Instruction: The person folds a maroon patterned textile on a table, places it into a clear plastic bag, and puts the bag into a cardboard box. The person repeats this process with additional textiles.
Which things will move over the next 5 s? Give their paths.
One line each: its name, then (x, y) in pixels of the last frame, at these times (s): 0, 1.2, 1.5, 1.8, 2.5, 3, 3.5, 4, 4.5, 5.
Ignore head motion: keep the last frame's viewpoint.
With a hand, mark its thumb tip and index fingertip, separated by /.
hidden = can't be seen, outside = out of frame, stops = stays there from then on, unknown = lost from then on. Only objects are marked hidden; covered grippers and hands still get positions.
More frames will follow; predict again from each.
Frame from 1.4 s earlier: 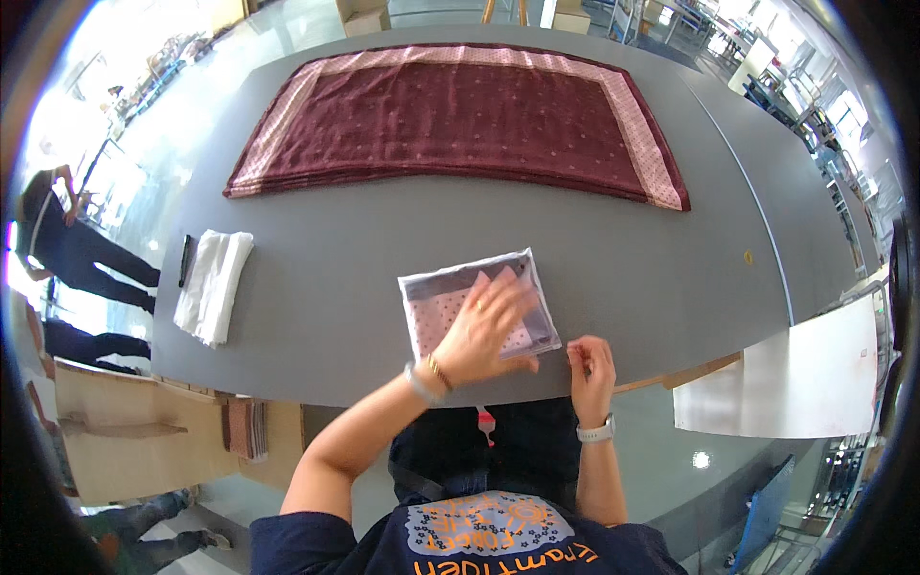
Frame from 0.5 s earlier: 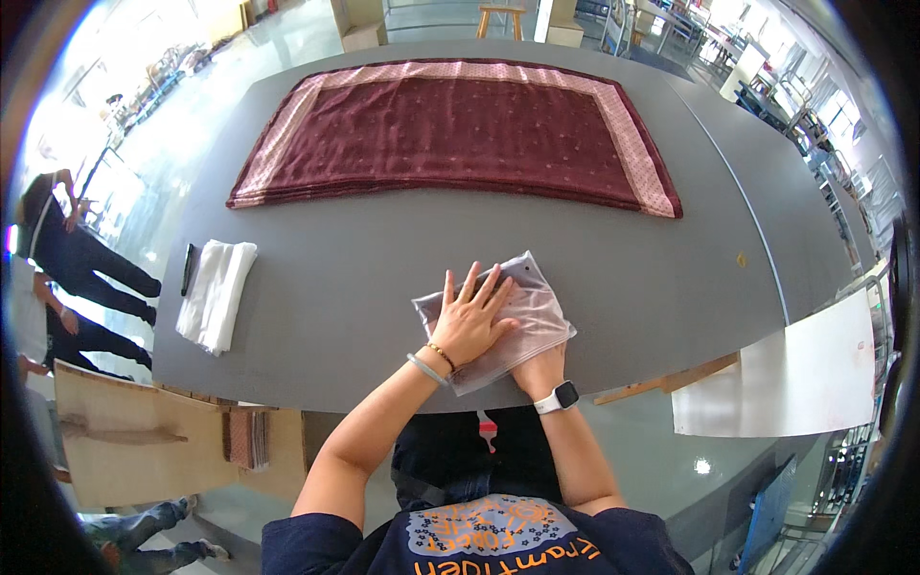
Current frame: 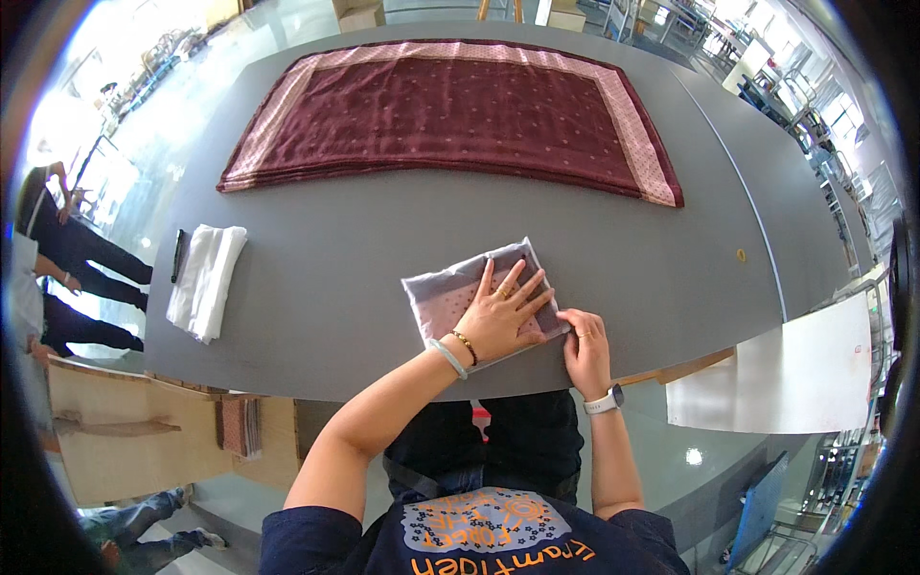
clear plastic bag with folded pink dotted textile: (482, 306) (487, 310) (479, 326) (475, 329) (481, 327) (484, 326) (462, 306) (306, 432) (249, 456) (244, 420)
left hand: (544, 340)/(547, 285) (423, 372)/(430, 362) (415, 393)/(423, 381) (419, 401)/(427, 389) (479, 324)/(463, 284) (479, 327)/(456, 287) (417, 387)/(391, 359) (311, 462)/(310, 449) (257, 467)/(257, 463) (253, 429)/(260, 423)
right hand: (571, 336)/(563, 315) (572, 343)/(572, 346) (565, 353)/(562, 352) (482, 350)/(478, 305) (487, 313)/(485, 274) (493, 315)/(489, 275) (511, 307)/(524, 280) (352, 374)/(343, 328) (358, 365)/(345, 328) unknown

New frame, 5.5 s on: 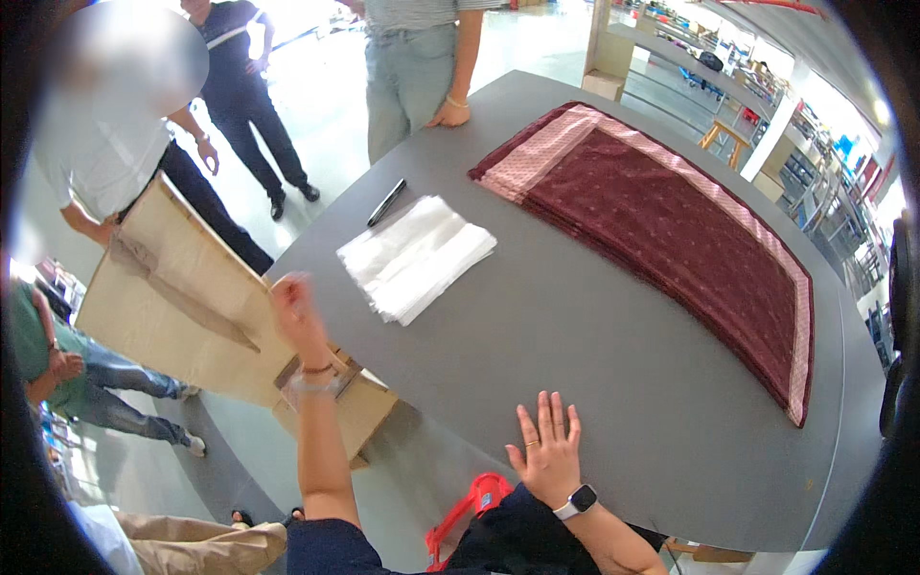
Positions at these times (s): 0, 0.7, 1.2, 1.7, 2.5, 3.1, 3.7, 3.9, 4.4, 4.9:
maroon patterned textile with pink border: (676, 223) (656, 221) (682, 235) (620, 299) (602, 385) (630, 409) (742, 291) (768, 252) (784, 287) (787, 229)
left hand: (308, 285)/(307, 280) (463, 158)/(459, 159) (410, 145)/(411, 133) (273, 320)/(278, 302) (267, 308)/(276, 294) (776, 462)/(785, 454) unknown
right hand: (509, 448)/(523, 406) (486, 449)/(505, 405) (629, 374)/(616, 355) (782, 418)/(780, 414) (775, 529)/(774, 523) (765, 462)/(774, 451) (820, 479)/(824, 462) unknown

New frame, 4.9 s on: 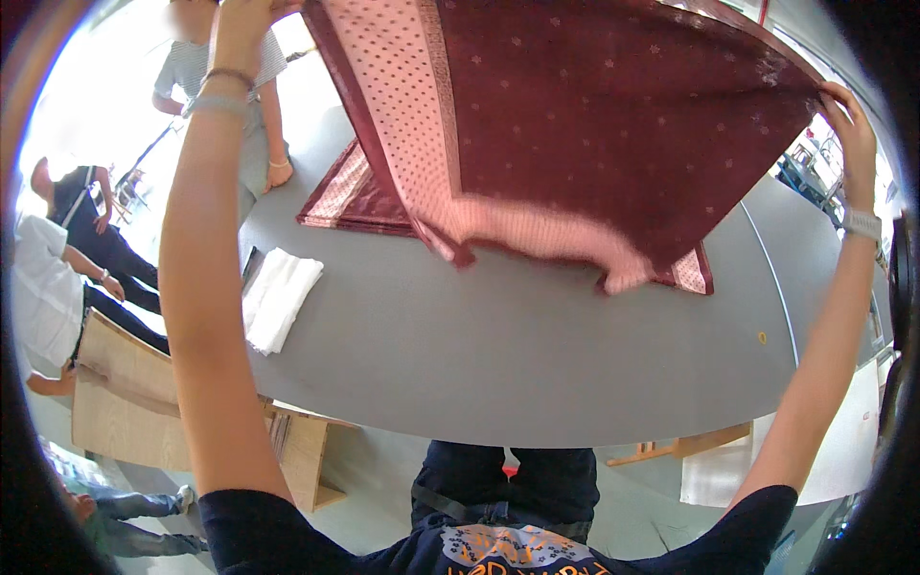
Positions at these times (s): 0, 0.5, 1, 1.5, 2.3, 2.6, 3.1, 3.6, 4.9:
maroon patterned textile with pink border: (568, 129) (524, 301) (519, 362) (508, 386) (507, 362) (506, 361) (514, 361) (504, 358) (505, 385)
left hand: outside (298, 378)/(299, 371) (339, 474)/(344, 467) (305, 379)/(310, 375) (382, 276)/(376, 279) (396, 281)/(387, 268) (380, 339)/(378, 315) (354, 409)/(366, 395) (372, 330)/(370, 323)
right hand: (826, 97)/(818, 82) (746, 389)/(745, 392) (668, 484)/(670, 482) (709, 396)/(703, 401) (644, 299)/(644, 303) (641, 301)/(646, 292) (668, 360)/(668, 342) (639, 436)/(644, 419) (648, 349)/(652, 349)

